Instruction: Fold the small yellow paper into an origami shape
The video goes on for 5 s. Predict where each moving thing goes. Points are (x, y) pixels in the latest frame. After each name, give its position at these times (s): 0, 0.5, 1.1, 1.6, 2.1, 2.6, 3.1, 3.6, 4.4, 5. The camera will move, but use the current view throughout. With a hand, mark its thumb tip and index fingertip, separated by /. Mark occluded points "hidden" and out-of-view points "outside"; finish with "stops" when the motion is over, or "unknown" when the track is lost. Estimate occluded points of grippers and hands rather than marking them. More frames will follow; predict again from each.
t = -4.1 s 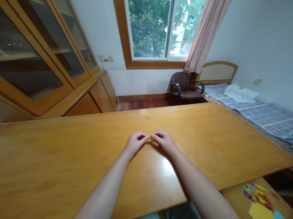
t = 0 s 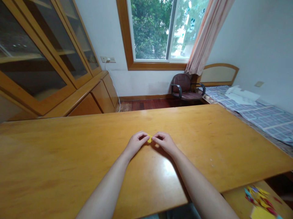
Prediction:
left hand: (150, 137)/(149, 139) (149, 137)/(149, 141) (150, 138)/(150, 141) (150, 138)/(150, 141) (147, 137)/(148, 140) (145, 138)/(146, 142) (145, 139)/(145, 142) (145, 137)/(145, 140) (148, 141)/(147, 144) (150, 145)/(148, 149)

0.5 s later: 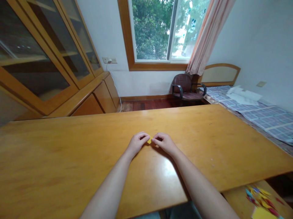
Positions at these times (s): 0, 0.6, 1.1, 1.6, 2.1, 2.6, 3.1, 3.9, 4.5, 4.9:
left hand: (150, 137)/(150, 141) (151, 138)/(151, 140) (151, 138)/(151, 141) (149, 137)/(149, 140) (147, 138)/(147, 142) (146, 138)/(146, 142) (146, 137)/(146, 140) (149, 140)/(148, 144) (151, 144)/(149, 148) (150, 139)/(149, 142)

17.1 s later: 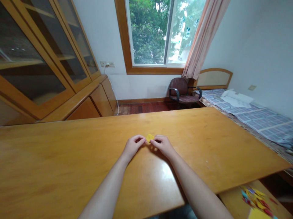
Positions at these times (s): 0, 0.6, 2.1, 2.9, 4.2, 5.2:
small yellow paper: (150, 138) (149, 139) (149, 145) (149, 142) (149, 145) (149, 141)
left hand: (146, 140)/(146, 142) (147, 142)/(147, 144) (147, 142)/(146, 146) (147, 141)/(147, 144) (148, 144)/(147, 148) (146, 140)/(146, 143)

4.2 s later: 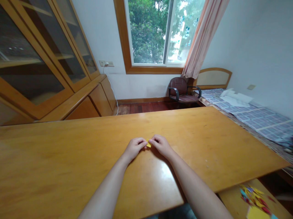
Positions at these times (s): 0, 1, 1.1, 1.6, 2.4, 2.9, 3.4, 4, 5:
small yellow paper: (149, 145) (149, 140) (148, 140) (148, 139) (149, 138) (149, 145) (147, 143) stops
left hand: (147, 143)/(146, 148) (146, 139)/(146, 143) (145, 139)/(146, 142) (147, 142)/(146, 146) (146, 140)/(146, 142) (148, 145)/(147, 148) (145, 141)/(145, 143) stops

